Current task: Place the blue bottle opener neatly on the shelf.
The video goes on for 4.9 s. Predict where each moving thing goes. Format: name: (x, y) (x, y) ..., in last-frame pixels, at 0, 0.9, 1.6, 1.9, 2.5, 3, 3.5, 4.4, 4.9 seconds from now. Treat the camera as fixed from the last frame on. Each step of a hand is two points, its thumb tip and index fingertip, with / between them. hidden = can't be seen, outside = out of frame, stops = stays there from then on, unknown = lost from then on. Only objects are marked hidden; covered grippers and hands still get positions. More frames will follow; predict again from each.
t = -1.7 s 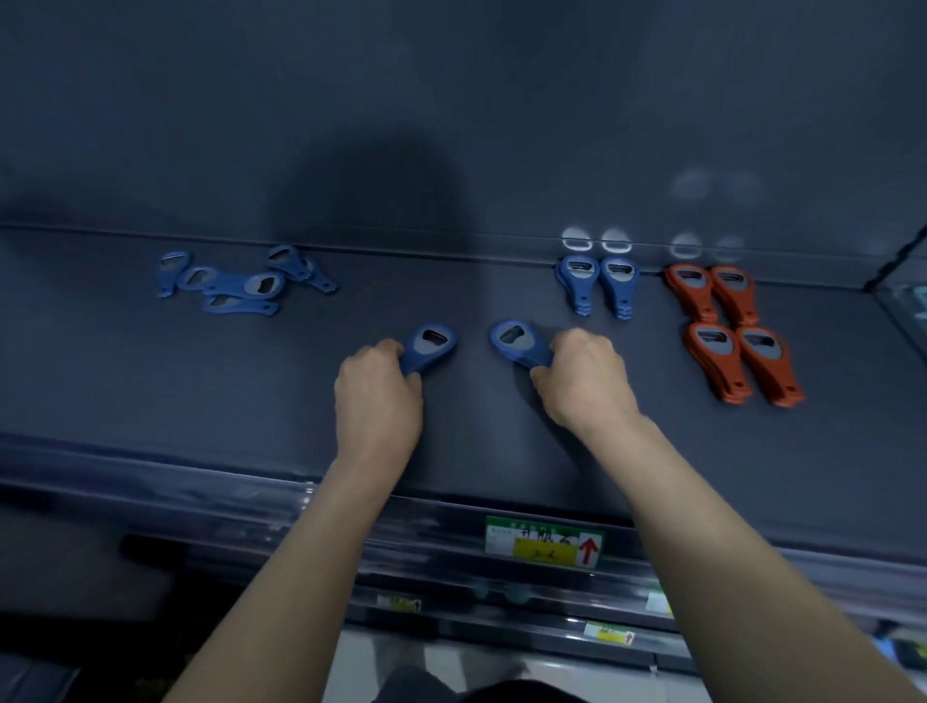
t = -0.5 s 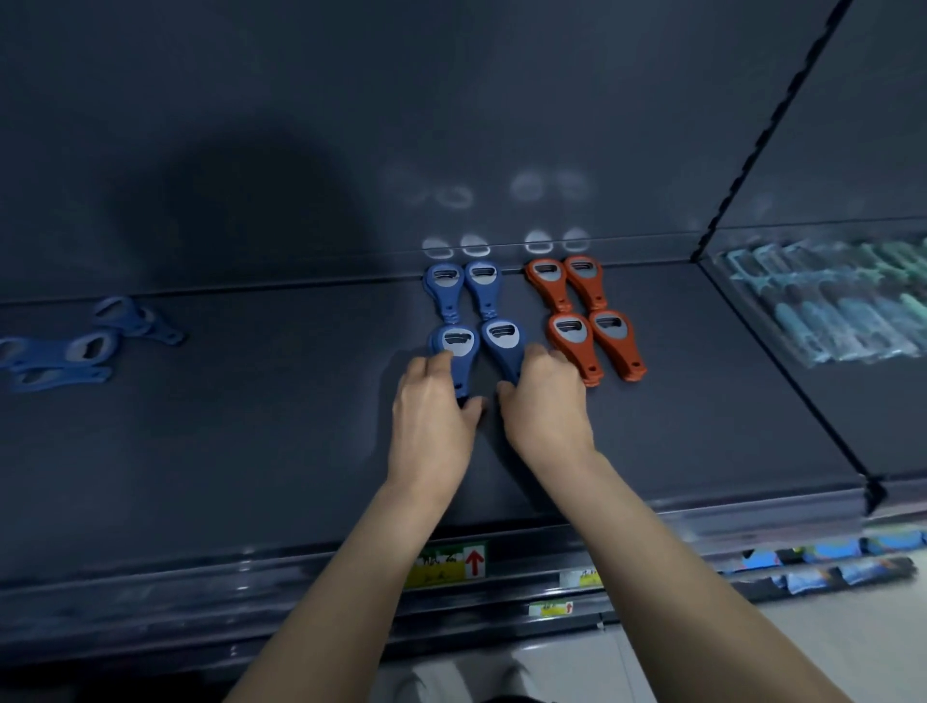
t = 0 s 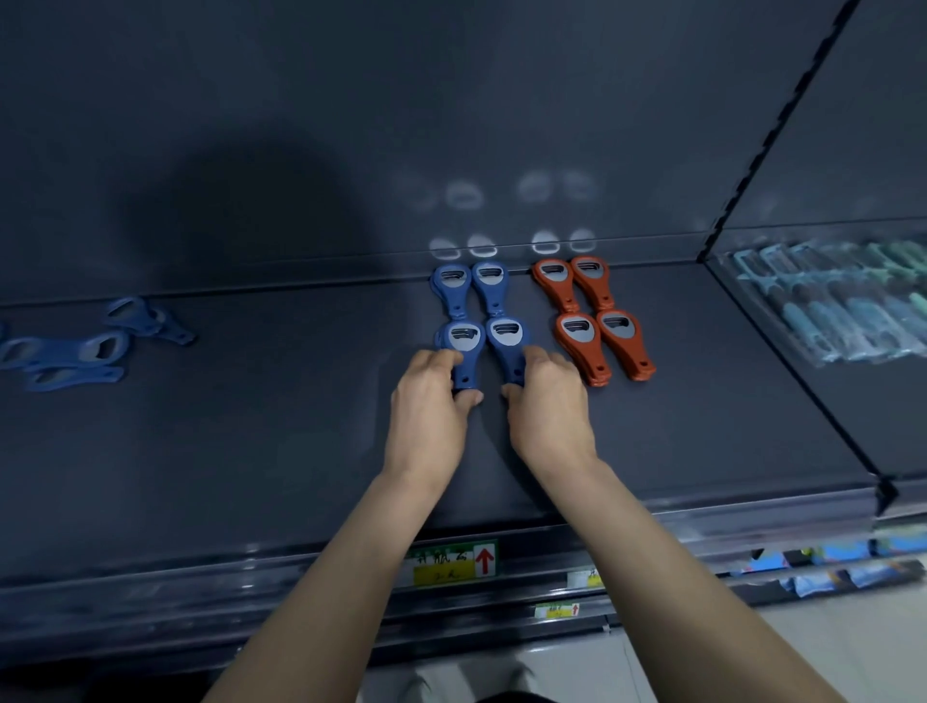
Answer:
left hand: (477, 387)/(458, 347) (493, 397)/(450, 323) (444, 374)/(431, 319) (446, 372)/(436, 319) (486, 391)/(494, 359) (479, 390)/(490, 365) (479, 392)/(480, 338) (475, 392)/(478, 356) (475, 391)/(475, 357)
right hand: (514, 381)/(525, 363) (520, 386)/(524, 356) (474, 372)/(477, 369) (476, 370)/(477, 364) (510, 380)/(535, 357) (520, 382)/(529, 361) (512, 372)/(533, 351) stops

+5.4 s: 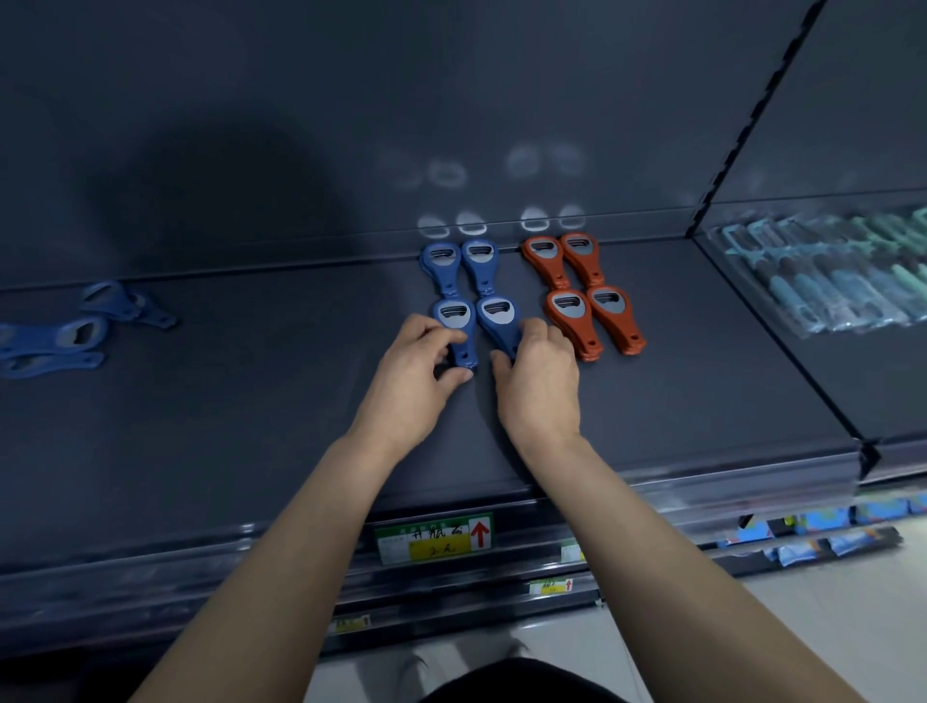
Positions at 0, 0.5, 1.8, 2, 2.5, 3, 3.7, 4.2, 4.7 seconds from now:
stack of blue bottle openers: (61, 338) (61, 338) (45, 335) (82, 335) (237, 356) (291, 336) (299, 317) (278, 314) (281, 344)
stack of blue bottle openers: hidden hidden hidden hidden (226, 378) (230, 379) (219, 378) (194, 361) (187, 357)
blue bottle opener: hidden outside outside outside (98, 303) (91, 308) (82, 310) stops
left hand: (470, 369)/(465, 333) (425, 346)/(443, 312) (34, 342)/(4, 313) (73, 345)/(69, 309) (220, 362)/(234, 337) (223, 367)/(243, 335) (218, 352)/(198, 370) (210, 375)/(175, 364) (183, 370)/(164, 393)
right hand: (500, 348)/(521, 331) (479, 339)/(488, 316) (40, 345)/(69, 298) (79, 346)/(111, 300) (234, 371)/(260, 331) (296, 349)/(296, 305) (291, 328)/(323, 313) (288, 322)/(307, 307) (280, 356)/(306, 343)

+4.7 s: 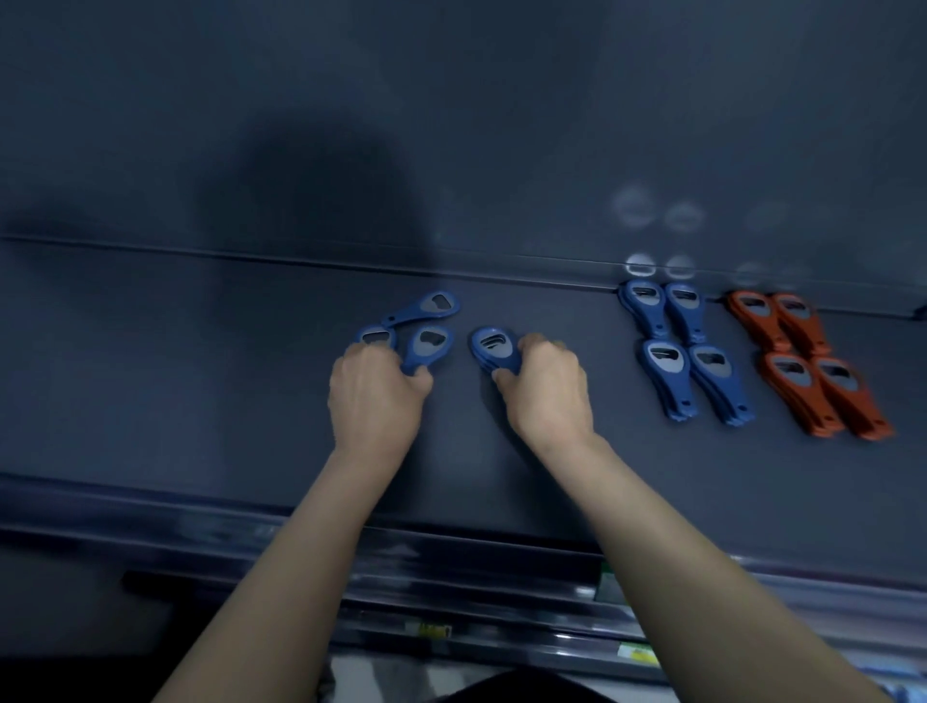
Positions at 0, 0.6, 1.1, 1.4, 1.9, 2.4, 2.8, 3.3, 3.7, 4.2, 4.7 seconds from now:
stack of blue bottle openers: (501, 355) (510, 355) (522, 354) (535, 330) (539, 337) stops
stack of blue bottle openers: (422, 351) (388, 349) (393, 346) (425, 359) (384, 347) (348, 340) (367, 339) (360, 350) (367, 339) (355, 348) (356, 347)
blue bottle opener: (424, 309) (424, 309) (424, 309) (424, 309) (425, 290) (381, 301) (386, 322) (348, 328) (348, 323) (343, 337) (348, 337)
left hand: (417, 362)/(396, 380) (379, 362)/(363, 370) (387, 360)/(368, 372) (413, 368)/(395, 375) (374, 354)/(357, 359) (349, 352)/(326, 341) (371, 362)/(356, 352) (324, 348)/(341, 355) (377, 352)/(347, 350) (329, 367)/(317, 361) (321, 361)/(319, 356)
right hand: (501, 367)/(522, 359) (526, 372)/(539, 374) (541, 371)/(551, 377) (545, 347)/(565, 350) (425, 304)/(460, 297) (430, 327)/(427, 302) (435, 344)/(435, 346) (392, 347)/(387, 350) (412, 338)/(385, 329) (398, 325)/(374, 307) (408, 323)/(379, 306)

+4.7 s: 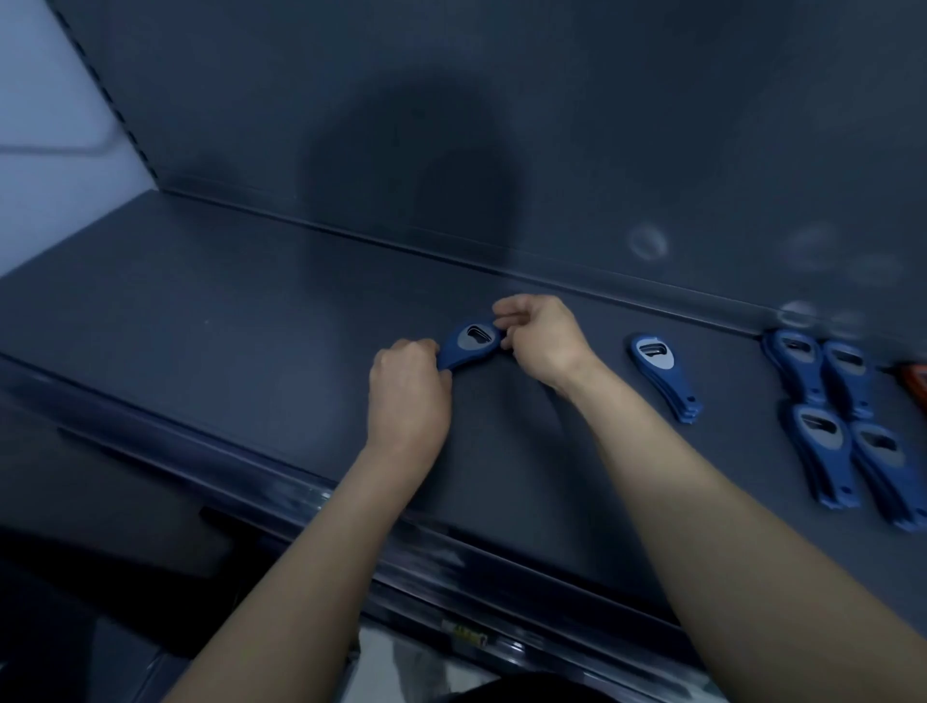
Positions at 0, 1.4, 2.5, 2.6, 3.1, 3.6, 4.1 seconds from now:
stack of blue bottle openers: (665, 375) (687, 378) (724, 365) (725, 363) (733, 356) stops
stack of blue bottle openers: (465, 349) hidden (570, 350) stops
blue bottle opener: (469, 342) hidden (575, 347) stops
left hand: (438, 361)/(434, 354) (639, 359)/(644, 313) (698, 363)/(712, 343) (700, 364)/(713, 345) (689, 353)/(704, 342) (628, 333)/(641, 322) (574, 352)/(560, 340)
right hand: (525, 335)/(495, 312) (702, 416)/(717, 431) (732, 392)/(747, 411) (732, 389)/(747, 408) (746, 383)/(755, 403) (735, 375)/(755, 397) (627, 375)/(628, 368)

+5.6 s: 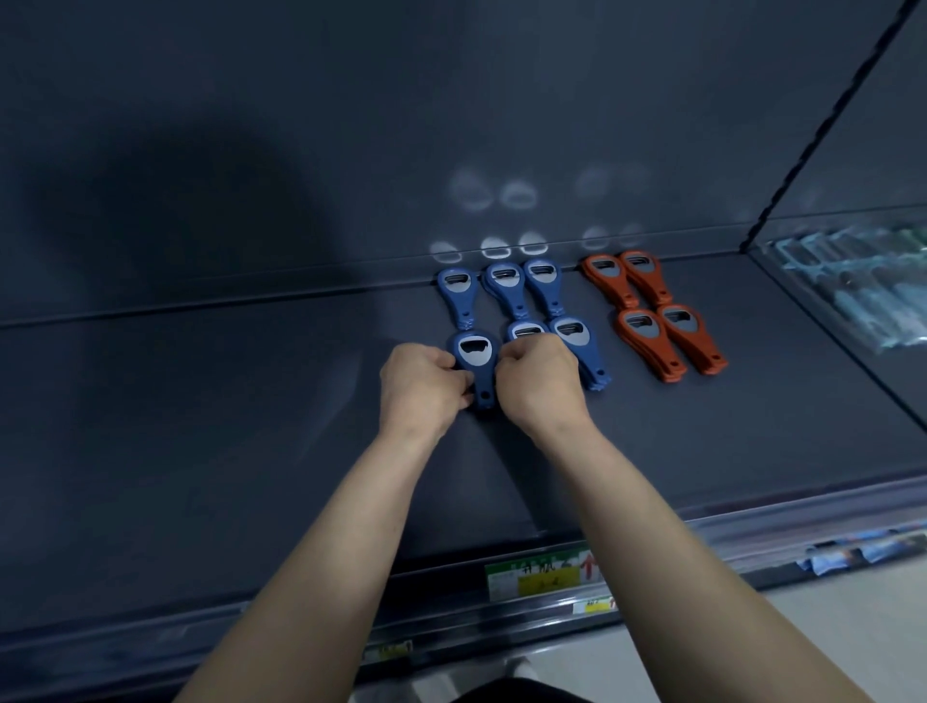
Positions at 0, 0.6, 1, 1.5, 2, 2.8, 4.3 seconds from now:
stack of blue bottle openers: (527, 345) (527, 345) (535, 353) (533, 353) (539, 353) (536, 352) (561, 356)
stack of blue bottle openers: (581, 351) (578, 346) (577, 343) (577, 343) (580, 350) (580, 349) (604, 348)
left hand: (463, 379)/(458, 371) (470, 374)/(456, 358) (480, 372)/(458, 355) (471, 369)/(469, 364) (564, 394)/(558, 350) (554, 389)/(550, 356) (691, 382)/(668, 360)
right hand: (517, 374)/(506, 383) (581, 348)/(557, 342) (552, 370)/(556, 363) (547, 353)/(561, 359) (580, 379)/(610, 368) (581, 374)/(606, 364) (726, 362)/(736, 337)

